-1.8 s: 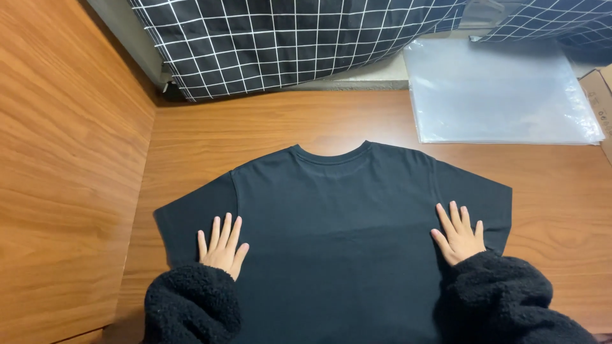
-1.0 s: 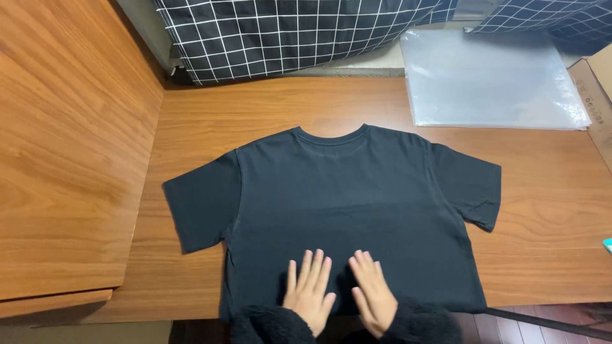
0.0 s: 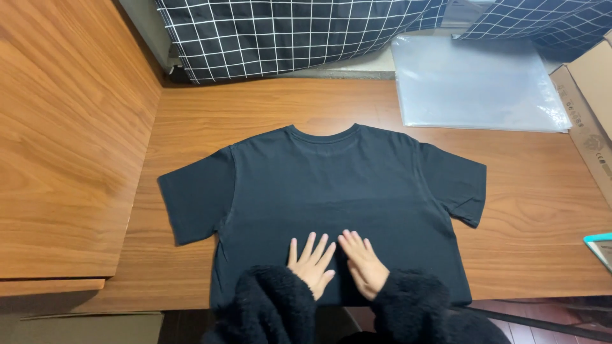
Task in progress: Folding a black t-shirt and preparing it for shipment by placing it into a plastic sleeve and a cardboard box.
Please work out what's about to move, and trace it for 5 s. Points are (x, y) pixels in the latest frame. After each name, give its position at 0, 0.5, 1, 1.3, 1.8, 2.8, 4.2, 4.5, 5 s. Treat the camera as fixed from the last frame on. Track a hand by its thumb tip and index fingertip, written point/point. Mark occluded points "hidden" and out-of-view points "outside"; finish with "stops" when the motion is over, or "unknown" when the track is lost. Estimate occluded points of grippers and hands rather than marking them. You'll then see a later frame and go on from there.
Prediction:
black t-shirt: (333, 218) (333, 218) (333, 218) (333, 218) (333, 218) (345, 221) outside outside outside
left hand: (332, 274)/(333, 244) (267, 215)/(254, 193) (333, 230)/(334, 209) (312, 198)/(306, 174) (287, 156)/(279, 137) (284, 151)/(279, 152) outside outside unknown
right hand: (352, 262)/(340, 239) (409, 212)/(410, 192) (337, 226)/(328, 202) (349, 196)/(346, 173) (372, 151)/(374, 134) (412, 144)/(413, 145) outside unknown

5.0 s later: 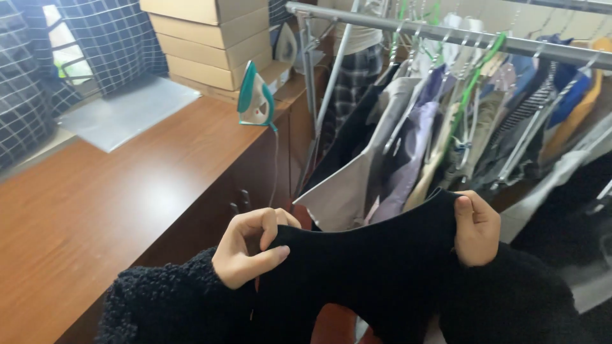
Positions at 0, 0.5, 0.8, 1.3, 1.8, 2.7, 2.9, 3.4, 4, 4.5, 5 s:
black t-shirt: (373, 277) (434, 290) (430, 291) (385, 268) (348, 239) (355, 240) (362, 242) (378, 244) (380, 250) (319, 249) (304, 273)
white wire hanger: hidden (413, 104) (413, 104) (413, 104) (413, 104) (435, 97) (440, 99) (522, 147) (562, 236) (518, 254) (413, 232)
left hand: (289, 248)/(262, 251) (382, 247)/(373, 242) (406, 210)/(403, 215) (396, 198)/(386, 198) (346, 177)/(340, 178) (351, 177)/(342, 176) (360, 180)/(351, 178) (405, 181)/(394, 179) (409, 177)/(406, 177) (338, 183)/(340, 183) (330, 211)/(328, 208)
right hand: (462, 196)/(447, 207) (578, 254)/(553, 251) (563, 283)/(544, 271) (439, 239)/(433, 231) (399, 112)/(423, 114) (429, 106)/(429, 101) (434, 107)/(433, 104) (560, 205)/(535, 193) outside outside (512, 285)/(486, 283)

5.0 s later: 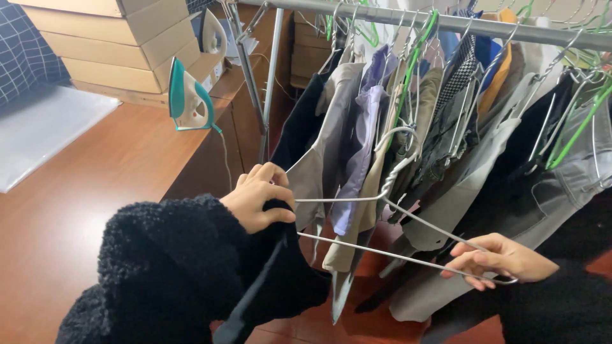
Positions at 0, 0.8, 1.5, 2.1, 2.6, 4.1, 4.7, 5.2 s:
black t-shirt: (277, 282) (277, 220) (270, 234) (295, 235) (315, 262) (314, 264) (322, 259) (319, 257)
white wire hanger: (378, 220) (353, 198) (332, 178) (262, 170) (290, 181) (367, 191) (354, 196) (326, 189)
left hand: (294, 217)/(292, 215) (279, 163)/(271, 144) (243, 161)/(232, 157) (167, 172)/(173, 179) (209, 186)/(203, 186) (172, 218)/(159, 225) (242, 212)/(232, 209) (219, 198)/(210, 204)
right hand: (473, 253)/(450, 255) (430, 256)/(407, 255) (352, 291)/(354, 288) (467, 236)/(466, 236) (438, 205)/(433, 193) (452, 215)/(441, 210) (432, 220)/(427, 215) (429, 225)/(422, 203)

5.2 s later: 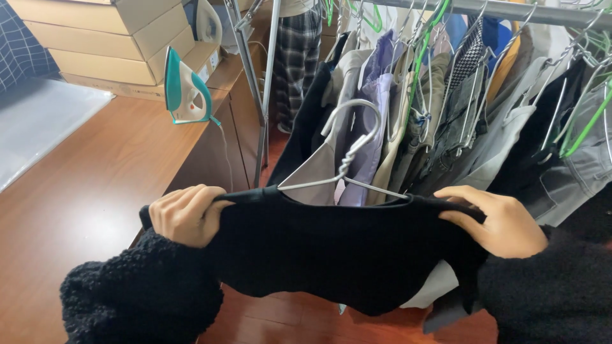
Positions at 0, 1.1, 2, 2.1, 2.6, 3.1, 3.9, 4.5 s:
black t-shirt: (335, 253) (306, 276) (247, 185) (233, 171) (263, 115) (291, 104) (269, 110) (268, 117)
white wire hanger: (341, 183) (300, 196) (281, 99) (284, 85) (326, 42) (341, 38) (324, 44) (322, 46)
left hand: (231, 196)/(221, 202) (183, 204)/(181, 210) (204, 145)/(200, 121) (203, 143)/(201, 117) (232, 137)/(240, 109) (265, 144)/(272, 124) (272, 168)/(270, 161) (256, 181)/(254, 173)
right hand: (444, 218)/(437, 195) (434, 267)/(404, 257) (309, 207)/(300, 198) (282, 187)/(275, 167) (262, 115)/(280, 97) (283, 98)/(300, 82) (269, 96)/(287, 83) (297, 152)/(304, 145)

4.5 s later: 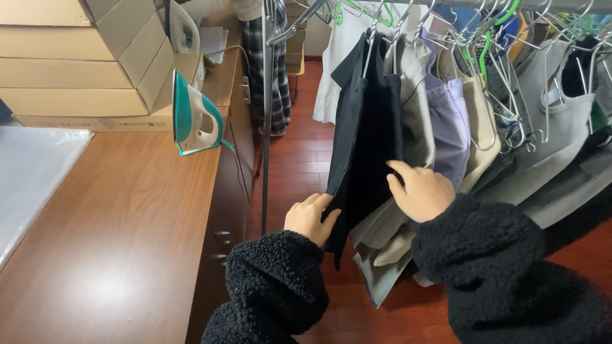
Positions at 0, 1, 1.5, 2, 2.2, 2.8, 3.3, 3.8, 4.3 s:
black t-shirt: (350, 143) (363, 157) (407, 181) (429, 186) (429, 186) hidden hidden hidden hidden
left hand: (337, 213)/(331, 204) (368, 238)/(361, 227) (411, 282)/(414, 274) (327, 323)/(330, 306) outside outside outside unknown
right hand: (390, 177)/(389, 166) (391, 245)/(403, 249) (427, 286)/(437, 299) (459, 248)/(450, 251) (416, 256)/(411, 254) (213, 314)/(219, 310) outside outside outside

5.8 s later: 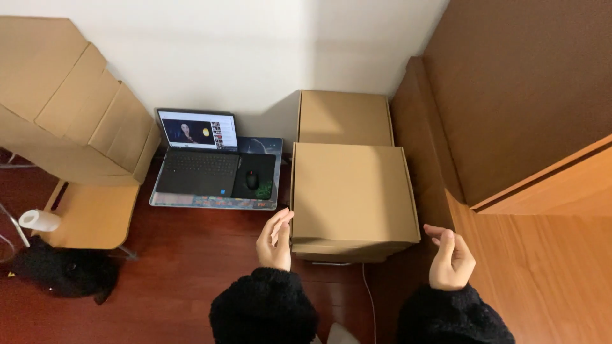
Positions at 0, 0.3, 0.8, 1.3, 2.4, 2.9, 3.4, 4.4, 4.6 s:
flat cardboard box: (352, 196) (352, 196) (352, 196) (351, 188) (351, 190) (348, 180) (362, 155) (339, 148) (356, 173)
left hand: (286, 221)/(288, 211) (288, 232)/(283, 218) (301, 241)/(283, 232) (295, 236)/(283, 239) (289, 227)/(278, 231) (271, 236)/(258, 237) (260, 230)/(240, 230) (236, 161)/(232, 161) (251, 172)/(246, 168)
right hand: (451, 230)/(428, 230) (432, 231)/(421, 224) (405, 235)/(424, 233) (409, 228)/(417, 241) (416, 230)/(419, 242) (432, 231)/(431, 229) (486, 208)/(463, 207) (408, 272)/(425, 262) (417, 314)/(432, 312)

